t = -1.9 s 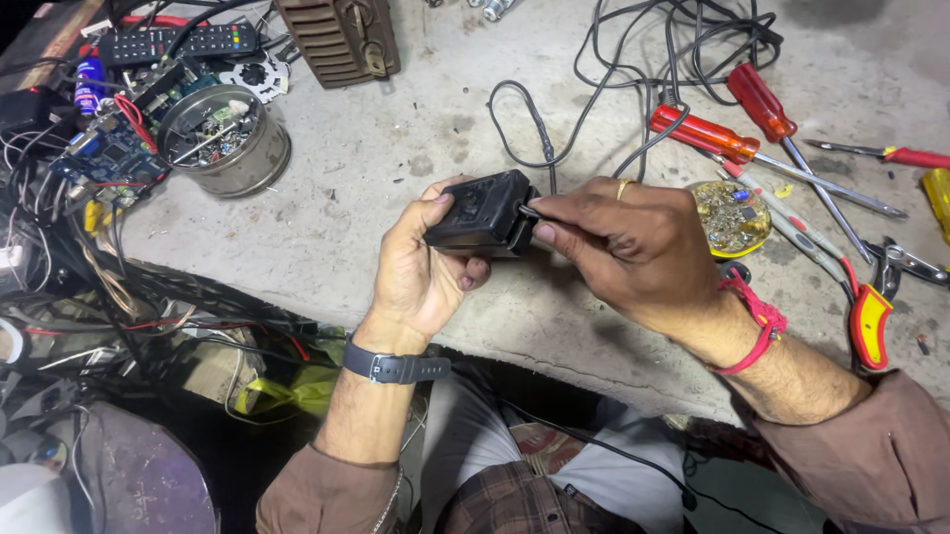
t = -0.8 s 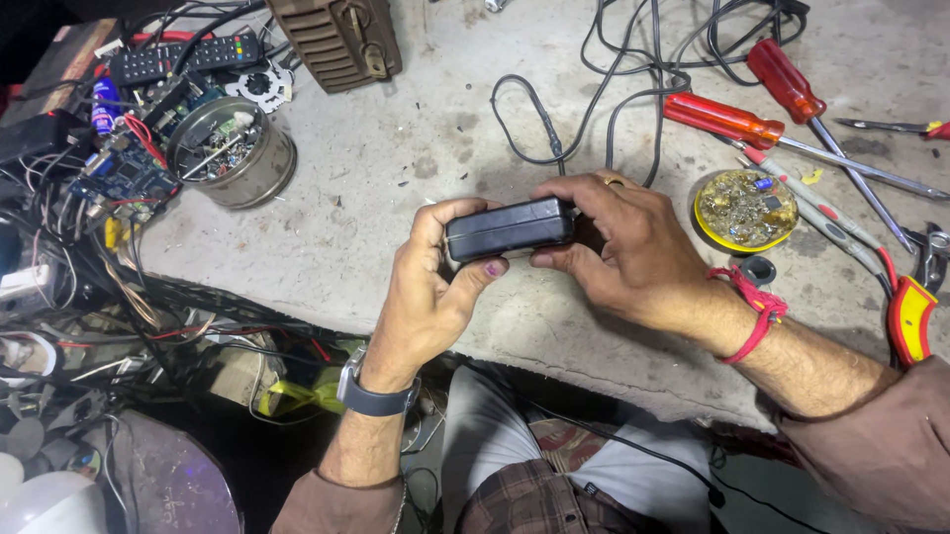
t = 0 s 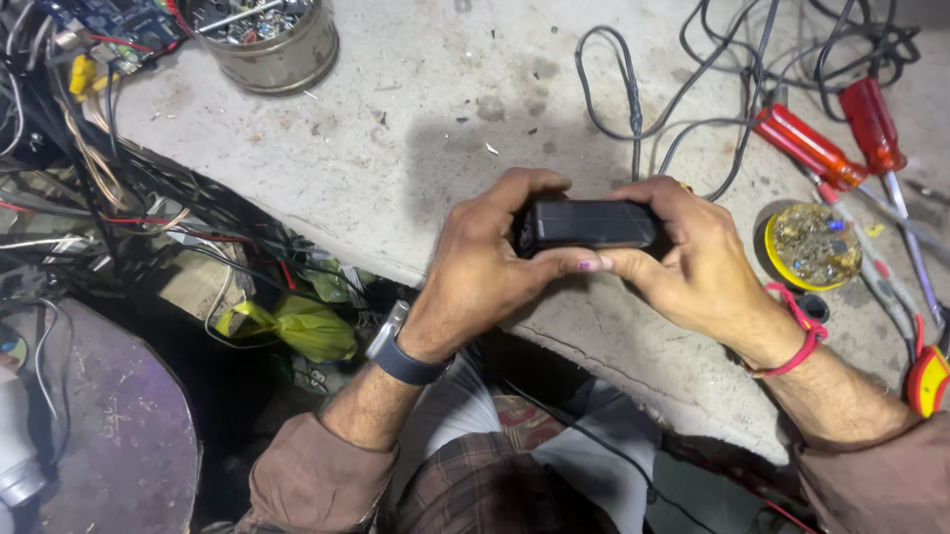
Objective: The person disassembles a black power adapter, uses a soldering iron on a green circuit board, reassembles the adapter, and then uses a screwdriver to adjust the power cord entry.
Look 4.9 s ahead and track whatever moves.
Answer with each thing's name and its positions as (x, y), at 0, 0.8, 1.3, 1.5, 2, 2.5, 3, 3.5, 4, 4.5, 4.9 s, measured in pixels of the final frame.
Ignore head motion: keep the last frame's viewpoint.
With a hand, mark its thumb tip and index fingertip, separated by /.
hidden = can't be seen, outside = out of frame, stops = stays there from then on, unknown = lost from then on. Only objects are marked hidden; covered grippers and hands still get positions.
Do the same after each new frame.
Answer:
black power adapter: (591, 227) (632, 222) (650, 226) (652, 232) (662, 230) (654, 187) (652, 209) (650, 219) (666, 224) (666, 226) (679, 234)
left hand: (587, 266)/(558, 183) (644, 248)/(606, 127) (626, 257)/(636, 154) (627, 271)/(643, 184) (637, 243)/(634, 196) (668, 232)/(630, 175) (638, 270)/(653, 152) (653, 285)/(659, 166) (667, 281)/(664, 163) (665, 284)/(670, 163) (673, 300)/(674, 179)
right hand: (600, 262)/(618, 201) (642, 263)/(643, 164) (639, 260)/(654, 190) (641, 268)/(659, 197) (653, 259)/(674, 198) (650, 243)/(695, 134) (629, 263)/(671, 161) (632, 283)/(662, 173) (646, 285)/(684, 187) (663, 311)/(680, 175) (697, 302)/(685, 188)

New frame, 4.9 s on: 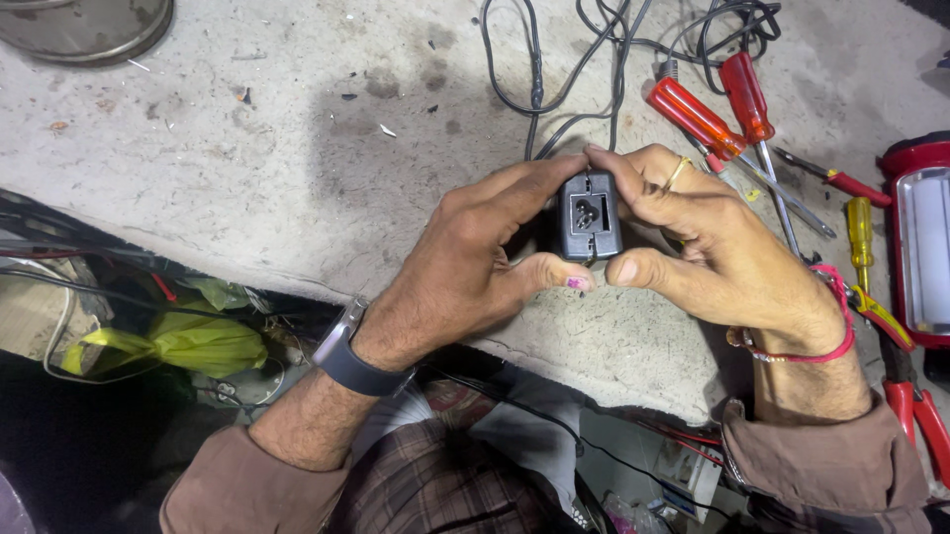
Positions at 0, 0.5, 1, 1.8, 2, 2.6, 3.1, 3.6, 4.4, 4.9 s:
black power adapter: (589, 217) (599, 218) (611, 201) (602, 205) (601, 204) (611, 234) (643, 249) (652, 266) (661, 310) (617, 293)
left hand: (588, 286)/(581, 160) (613, 286)/(595, 162) (632, 276)/(602, 150) (608, 277)/(585, 164) (603, 262)/(595, 149) (592, 283)/(584, 186) (610, 275)/(626, 224) (638, 289)/(631, 225) (656, 345)/(650, 262) (633, 331)/(600, 271)
right hand: (610, 284)/(591, 168) (624, 280)/(605, 171) (648, 259)/(614, 148) (623, 276)/(611, 153) (610, 266)/(605, 152) (591, 298)/(615, 193) (697, 221)/(655, 220) (817, 187)/(675, 230) (854, 296)/(676, 267) (782, 242)/(616, 261)

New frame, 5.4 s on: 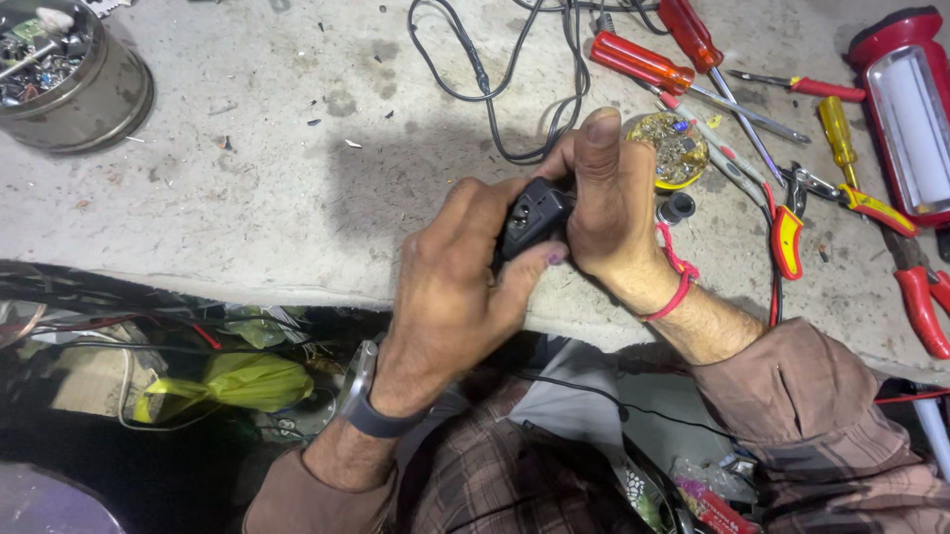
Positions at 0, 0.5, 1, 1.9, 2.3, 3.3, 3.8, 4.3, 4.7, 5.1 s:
black power adapter: (533, 218) (537, 223) (522, 192) (562, 207) (561, 187) (590, 207) (591, 226) (582, 232) (589, 229) (579, 243)
left hand: (555, 255)/(521, 190) (541, 263)/(492, 212) (534, 233)/(501, 179) (565, 262)/(522, 208) (573, 220)/(522, 174) (583, 245)/(559, 175) (590, 257)/(558, 200) (616, 282)/(568, 196) (619, 287)/(552, 158) (592, 292)/(554, 151)
right hand: (612, 139)/(547, 192) (638, 141)/(569, 184) (591, 118)/(563, 160) (661, 103)/(601, 171) (627, 129)/(581, 150) (660, 114)/(600, 177) (680, 99)/(598, 186) (645, 129)/(591, 202) (690, 119)/(633, 147) (646, 160)/(618, 173)

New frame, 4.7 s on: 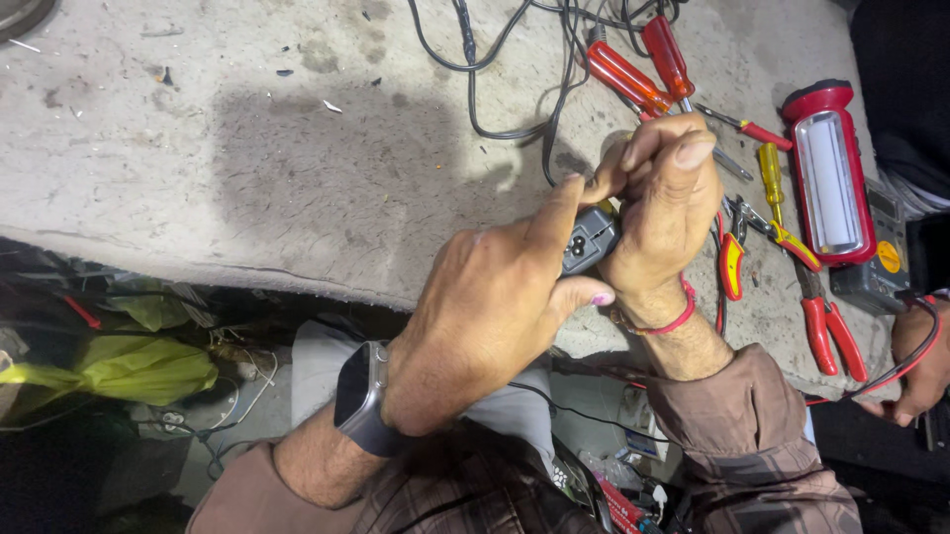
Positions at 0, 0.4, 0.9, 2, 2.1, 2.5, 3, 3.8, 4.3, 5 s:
black power adapter: (588, 240) (574, 252) (545, 238) (418, 195) (410, 185) (411, 178) (410, 174) stops
left hand: (610, 300)/(561, 163) (580, 302)/(565, 157) (542, 274)/(526, 174) (428, 187)/(395, 164) (404, 176)/(372, 166) (401, 170)/(384, 157) (406, 157)/(370, 169) (406, 150)/(367, 177) (409, 143)/(384, 169) (409, 145)/(381, 172)
right hand: (706, 150)/(633, 166) (660, 181)/(614, 188) (566, 281)/(572, 169) (482, 141)/(453, 86) outside outside outside/(423, 13) (478, 169)/(475, 160) (475, 151)/(463, 145) (385, 7)/(403, 8)

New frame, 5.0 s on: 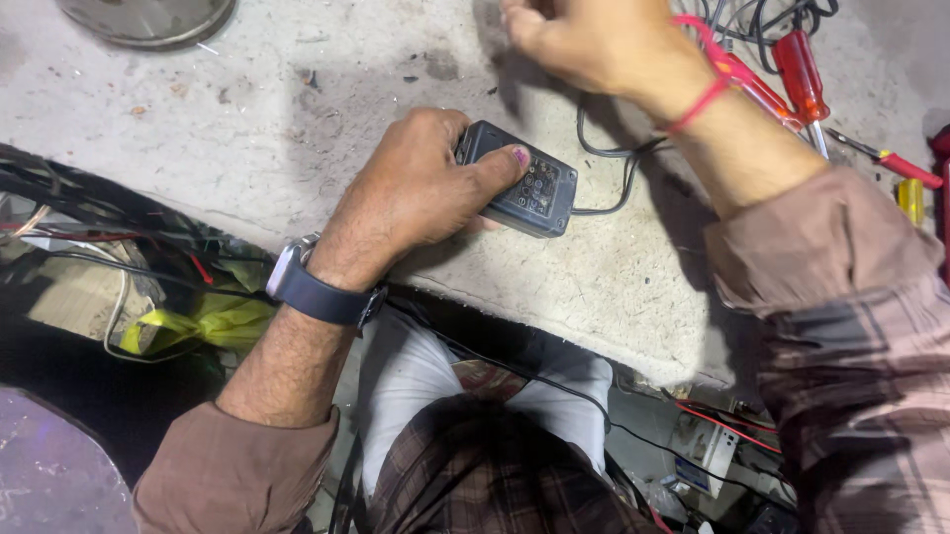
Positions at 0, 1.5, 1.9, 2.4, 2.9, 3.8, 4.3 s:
black power adapter: (518, 179) (467, 186) (457, 185) (497, 184) (511, 177) stops
long red-handled screwdriver: (815, 125) (815, 125) (815, 125) (805, 130) (807, 144) (817, 203) (771, 209)
left hand: (520, 158)/(486, 181) (470, 168)/(467, 181) (463, 162)/(460, 178) (493, 159)/(476, 178) (515, 153)/(496, 163) (524, 156)/(501, 173) (522, 156)/(500, 169)
right hand: (509, 18)/(525, 19) (525, 239)/(524, 225) (556, 220)/(546, 202) (778, 129)/(810, 131) unknown

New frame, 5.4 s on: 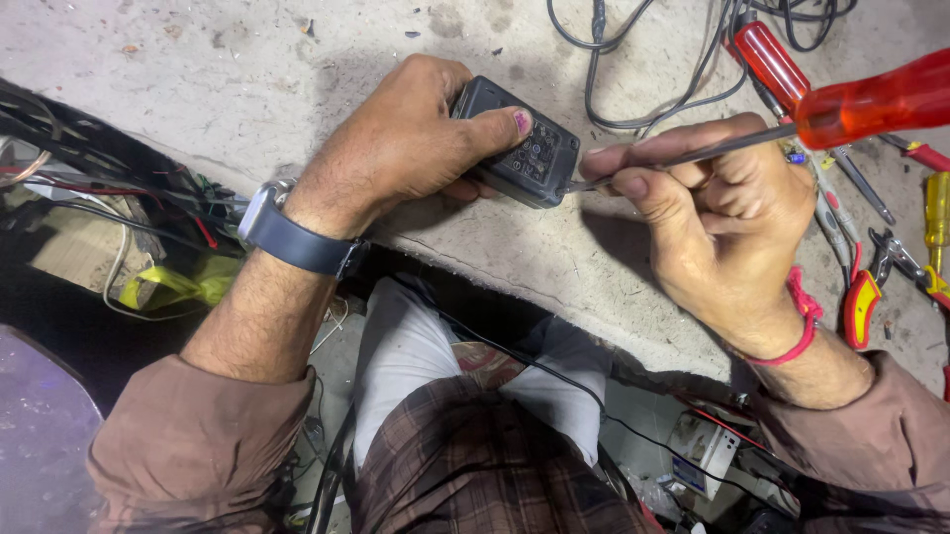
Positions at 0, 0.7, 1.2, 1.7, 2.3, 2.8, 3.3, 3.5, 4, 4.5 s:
black power adapter: (515, 142) (512, 139) (513, 141) (510, 143) (500, 148) (478, 152) (474, 150) (472, 151) (494, 152) (475, 149)
long red-handled screwdriver: (802, 126) (801, 133) (803, 159) (864, 67) (758, 79) (702, 70) (698, 67) (712, 56) (722, 78) (706, 55)
left hand: (524, 120)/(497, 134) (523, 118)/(497, 132) (522, 117)/(496, 130) (517, 117)/(497, 130) (498, 128)/(478, 147) (482, 124)/(470, 139) (477, 126)/(464, 139) (478, 125)/(465, 138) (494, 123)/(482, 141) (481, 124)/(471, 134)
right hand: (636, 165)/(644, 153) (635, 154)/(648, 148) (647, 167)/(660, 163) (700, 99)/(724, 94) (633, 114)/(653, 100) (602, 119)/(617, 107) (606, 116)/(622, 105) (604, 112)/(623, 104) (616, 109)/(636, 104) (605, 114)/(616, 109)

